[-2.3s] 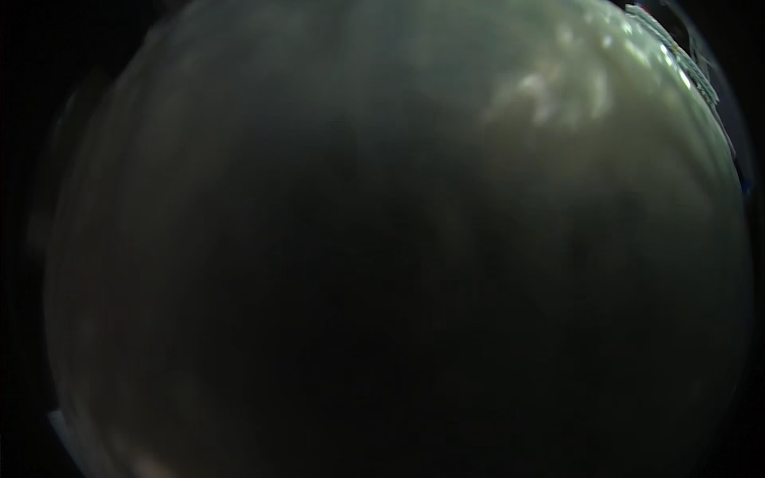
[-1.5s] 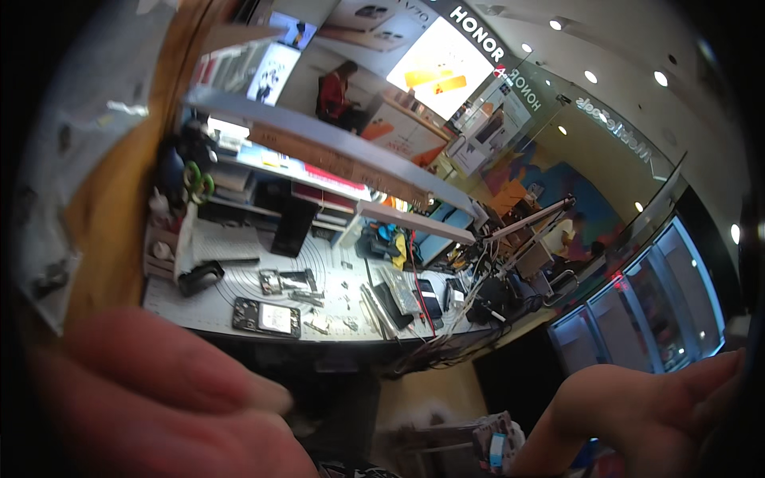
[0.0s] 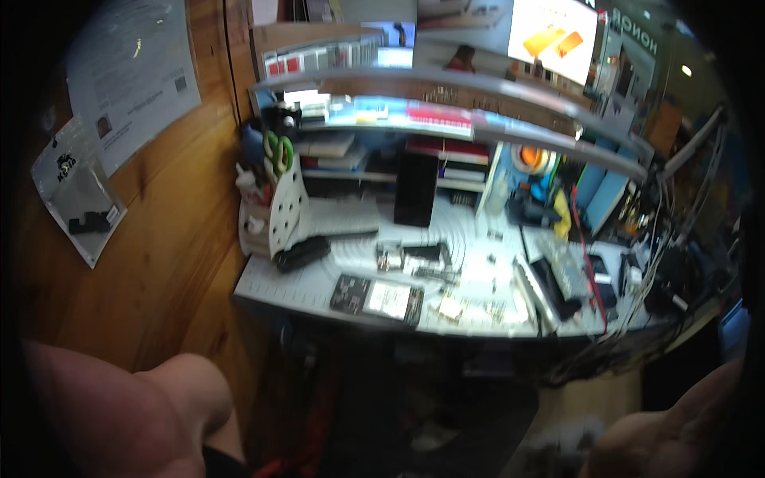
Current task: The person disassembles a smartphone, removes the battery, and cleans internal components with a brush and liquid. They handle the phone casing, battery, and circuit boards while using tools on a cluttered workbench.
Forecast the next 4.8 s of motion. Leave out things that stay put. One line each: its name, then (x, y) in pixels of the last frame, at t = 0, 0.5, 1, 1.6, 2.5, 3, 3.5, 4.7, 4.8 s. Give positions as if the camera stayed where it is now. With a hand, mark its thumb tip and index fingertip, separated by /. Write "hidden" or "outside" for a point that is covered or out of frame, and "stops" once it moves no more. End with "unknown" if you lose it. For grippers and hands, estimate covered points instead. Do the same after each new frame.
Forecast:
opened smartphone chassis with battery: (378, 300) (378, 300) (378, 300) (378, 300) (387, 275) (396, 323) (376, 305) (390, 308) (389, 308)
translucent squeeze bottle: (497, 197) (497, 197) (497, 197) (497, 197) (497, 197) (497, 197) (497, 175) (454, 237) (454, 237)

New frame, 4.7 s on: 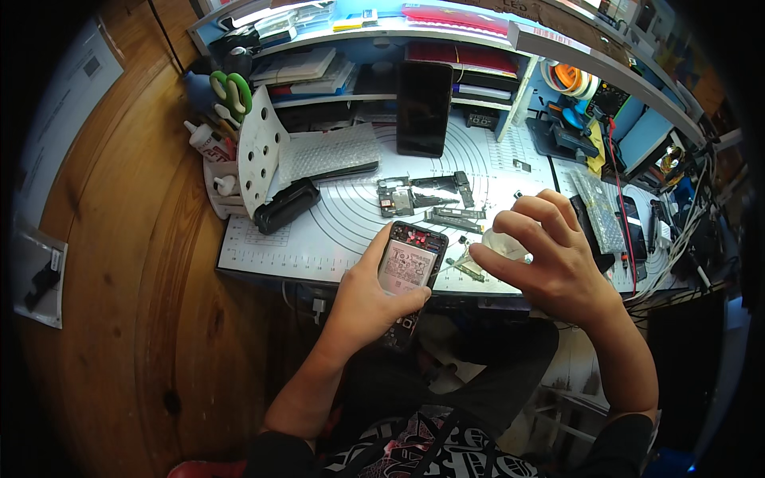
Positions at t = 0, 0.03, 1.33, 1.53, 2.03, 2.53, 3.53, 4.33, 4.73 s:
opened smartphone chassis with battery: (406, 281) (406, 281) (382, 280) (366, 279) (355, 246) (365, 245) (374, 246) stops
translucent squeeze bottle: (504, 247) (504, 247) (537, 150) (527, 136) stops
green phone motherboard: (469, 264) (469, 264) (469, 264) (469, 264) (469, 264) (471, 261) (494, 262) (495, 176) (489, 172)
left hand: (426, 290)/(402, 227) (426, 290)/(403, 227) (401, 288)/(375, 230) (384, 287)/(354, 231) (360, 270)/(348, 214) (365, 272)/(367, 212) (366, 272)/(377, 208) (371, 279)/(383, 213) (368, 283)/(379, 225)
right hand: (508, 265)/(488, 251) (507, 264)/(487, 250) (528, 161)/(536, 133) (516, 138)/(535, 117) (512, 229)/(519, 217) (484, 278)/(497, 249) (516, 277)/(515, 272) (508, 168)/(512, 166) (504, 160)/(505, 158)

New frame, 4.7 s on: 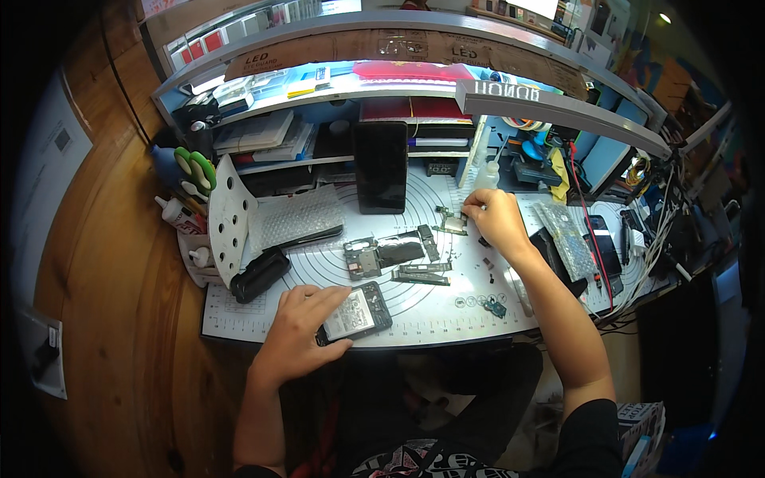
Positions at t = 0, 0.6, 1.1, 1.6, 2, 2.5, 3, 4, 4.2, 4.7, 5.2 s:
yellow cleaning cloth: (558, 174) (558, 174) (558, 174) (558, 174) (549, 167) (493, 185) (447, 212) (570, 183) stops
left hand: (342, 346)/(346, 291) (344, 345)/(345, 295) (340, 342)/(346, 295) (340, 340)/(341, 291) (292, 316)/(287, 284) (275, 326)/(273, 300) (273, 337)/(270, 310) (275, 343)/(272, 319) (274, 349)/(270, 326) (299, 346)/(288, 308) (369, 314)/(368, 263)
right hand: (466, 206)/(466, 203) (431, 175)/(431, 169) (428, 181)/(429, 173) (566, 173)/(564, 165) (557, 175)/(559, 171) (494, 209)/(494, 202) (468, 223)/(466, 217) (448, 188)/(439, 171) (438, 175)/(437, 172) (474, 185)/(471, 168) (556, 273)/(553, 263)

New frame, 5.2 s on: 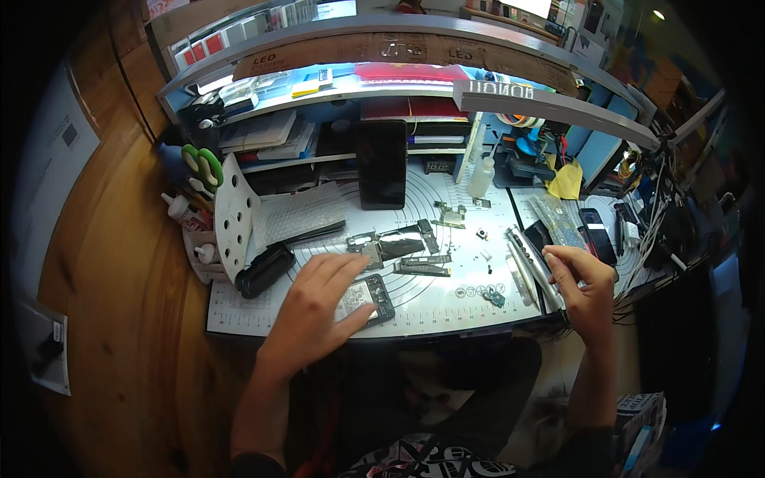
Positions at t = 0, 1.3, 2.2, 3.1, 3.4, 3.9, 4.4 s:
small black box lamp with fan: (439, 165) (447, 181) (451, 201) stops
left hand: (372, 307)/(371, 257) (438, 200)/(432, 160) (438, 222)/(446, 179) stops
right hand: (554, 264)/(551, 254) (465, 209)/(465, 188) (469, 222)/(466, 212) (463, 227)/(464, 218) (460, 226)/(463, 219) (465, 221)/(464, 216) (468, 221)/(464, 216)

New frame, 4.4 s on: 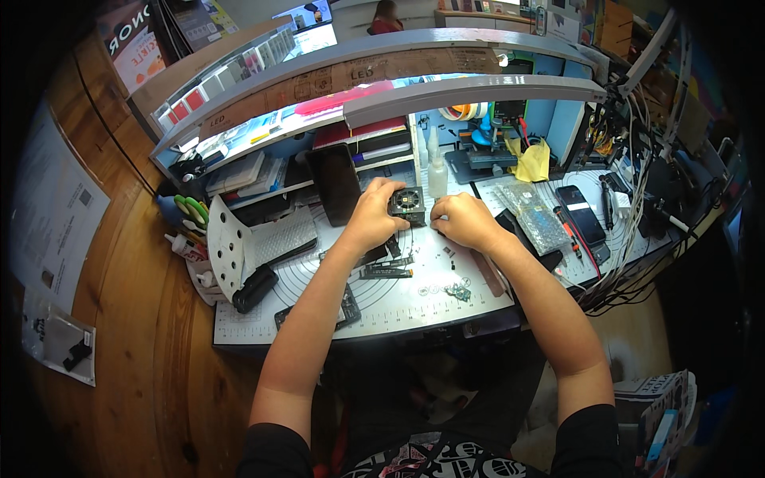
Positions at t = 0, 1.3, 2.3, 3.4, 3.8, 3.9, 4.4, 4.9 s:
opened smartphone chassis with battery: (318, 313) (318, 313) (322, 316) (378, 368) (376, 374) (377, 374) (376, 387) (383, 393)
small black box lamp with fan: (408, 206) (380, 174) (394, 176) stops
left hand: (405, 227)/(405, 187) (401, 185)/(392, 170) (325, 345)/(316, 288) (365, 388)/(388, 331) (364, 390)/(391, 336) (363, 391)/(390, 337) (362, 393)/(392, 341) (366, 399)/(407, 356)
right hand: (437, 224)/(434, 219) (438, 223)/(436, 220) (395, 383)/(394, 376) (428, 406)/(430, 379) (413, 417)/(418, 388) (413, 419)/(419, 389) (440, 402)/(435, 392) (455, 397)/(450, 388)

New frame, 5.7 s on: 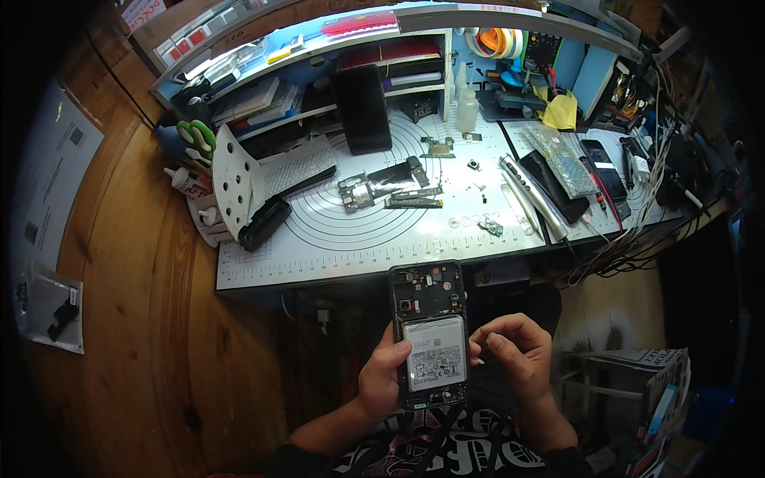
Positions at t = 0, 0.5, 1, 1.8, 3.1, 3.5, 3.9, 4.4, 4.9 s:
opened smartphone chassis with battery: (430, 337) (429, 318) (450, 292) (467, 282) (435, 297) (440, 277) (438, 277) (466, 337) (447, 332)
left hand: (407, 343)/(442, 297) (420, 336)/(430, 293) (420, 337)/(403, 263) (418, 345)/(407, 264) (425, 295)/(435, 262) (392, 261)/(448, 244) (389, 257)/(450, 243) (404, 290)/(466, 299) (466, 357)/(451, 285)
right hand: (493, 338)/(485, 329) (432, 392)/(446, 329) (489, 361)/(465, 312) (531, 324)/(478, 295) (443, 367)/(454, 319) (480, 324)/(486, 293) (473, 335)/(466, 313) (509, 299)/(493, 307) (485, 266)/(487, 270)

